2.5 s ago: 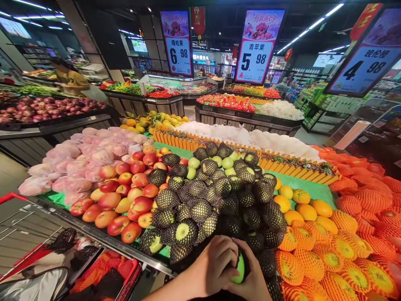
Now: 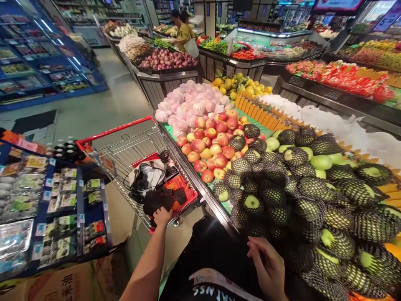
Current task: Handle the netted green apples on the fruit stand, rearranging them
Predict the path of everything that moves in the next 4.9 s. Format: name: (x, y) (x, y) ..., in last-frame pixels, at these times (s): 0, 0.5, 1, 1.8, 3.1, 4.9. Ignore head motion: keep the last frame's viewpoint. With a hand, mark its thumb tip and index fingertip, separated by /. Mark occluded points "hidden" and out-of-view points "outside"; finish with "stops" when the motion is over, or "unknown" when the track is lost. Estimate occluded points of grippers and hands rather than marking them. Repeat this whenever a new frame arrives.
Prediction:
black foam net sleeve: (159, 201) hidden hidden (235, 197) (262, 214) (282, 229)
right hand: (252, 246)/(248, 240) (219, 205)/(217, 200) (216, 197)/(214, 194) (236, 209)/(242, 207) (286, 228)/(283, 224) (302, 234)/(299, 235)

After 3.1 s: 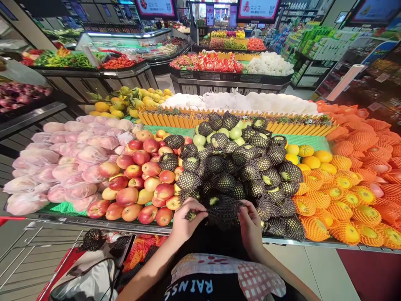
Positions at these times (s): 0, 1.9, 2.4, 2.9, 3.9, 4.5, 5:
green apple: hidden hidden (199, 147) (197, 130) (219, 177) (217, 175) (214, 179)
black foam net sleeve: (222, 212) (242, 206) (241, 206) (242, 204) (226, 207) (228, 208) (222, 202)
right hand: (242, 206)/(240, 202) (252, 198)/(252, 198) (251, 199)/(250, 199) (248, 198)/(252, 192) (221, 201)/(220, 197) (223, 201)/(220, 199) (230, 206)/(231, 201)

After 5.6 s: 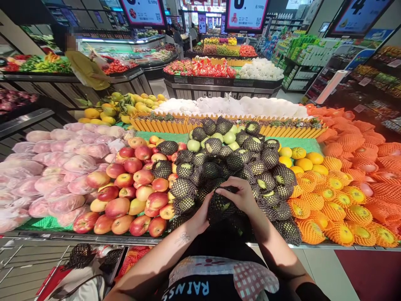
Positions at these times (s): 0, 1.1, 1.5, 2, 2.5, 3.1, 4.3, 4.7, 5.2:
green apple: (219, 201) (213, 191) (215, 198) (217, 200) (222, 205) (222, 202) (223, 201) (217, 203) (217, 202)
black foam net sleeve: (221, 206) (214, 192) (215, 196) (217, 198) (221, 205) (222, 204) (224, 195) (220, 199) (220, 198)
left hand: (214, 190)/(224, 193) (200, 183)/(213, 185) (203, 188)/(213, 191) (210, 190)/(216, 191) (217, 193)/(222, 195) (214, 194)/(212, 195) (224, 210)/(219, 187) (218, 211)/(215, 187) (211, 209)/(213, 185)
right hand: (217, 191)/(218, 189) (224, 207)/(225, 201) (222, 211)/(232, 212) (230, 200)/(230, 196) (238, 200)/(226, 186) (221, 214)/(227, 189) (229, 208)/(227, 200) (237, 197)/(235, 198) (232, 217)/(225, 204)

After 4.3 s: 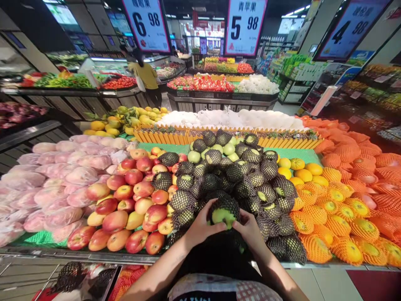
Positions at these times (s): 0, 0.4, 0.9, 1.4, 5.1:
left hand: (224, 224)/(219, 200) (218, 225)/(215, 200) (211, 224)/(213, 198) (221, 235)/(217, 199) unknown
right hand: (229, 223)/(227, 214) (237, 211)/(235, 211) (232, 232)/(225, 218) (234, 245)/(227, 207) (203, 197)/(208, 182)

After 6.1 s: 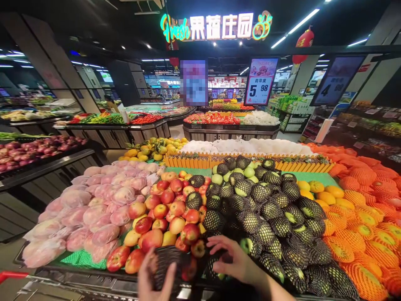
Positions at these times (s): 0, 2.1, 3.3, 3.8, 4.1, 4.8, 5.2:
green apple: hidden hidden (250, 253) (261, 248) (268, 247) (261, 229) (268, 235)
black foam net sleeve: hidden (225, 260) (268, 250) (281, 279) (286, 280) (277, 248) (281, 244)

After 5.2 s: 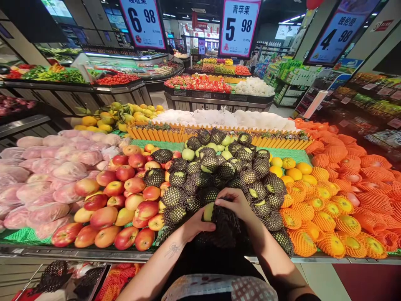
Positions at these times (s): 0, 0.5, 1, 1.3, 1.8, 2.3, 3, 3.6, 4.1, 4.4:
green apple: (214, 216) (218, 207) (214, 200) (217, 205) (217, 211) (217, 216) (235, 240) (265, 253) (235, 251) (218, 254)
black foam net sleeve: (225, 224) (219, 207) (214, 199) (218, 205) (219, 211) (224, 221) (243, 244) (269, 253) (236, 251) (218, 252)
left hand: (215, 229)/(221, 208) (209, 207)/(215, 193) (203, 190)/(211, 190) (211, 194)/(215, 189) (207, 202)/(211, 192) (214, 210)/(211, 203) (231, 240)/(224, 228) (270, 272)/(263, 231) (241, 278)/(233, 233) (210, 284)/(212, 229)
right hand: (214, 203)/(217, 202) (233, 205)/(226, 195) (226, 210)/(227, 190) (241, 211)/(231, 205) (231, 225)/(219, 225) (234, 226)/(229, 206) (239, 256)/(237, 214) (279, 250)/(264, 236) (251, 255)/(255, 255) (249, 253)/(230, 236)

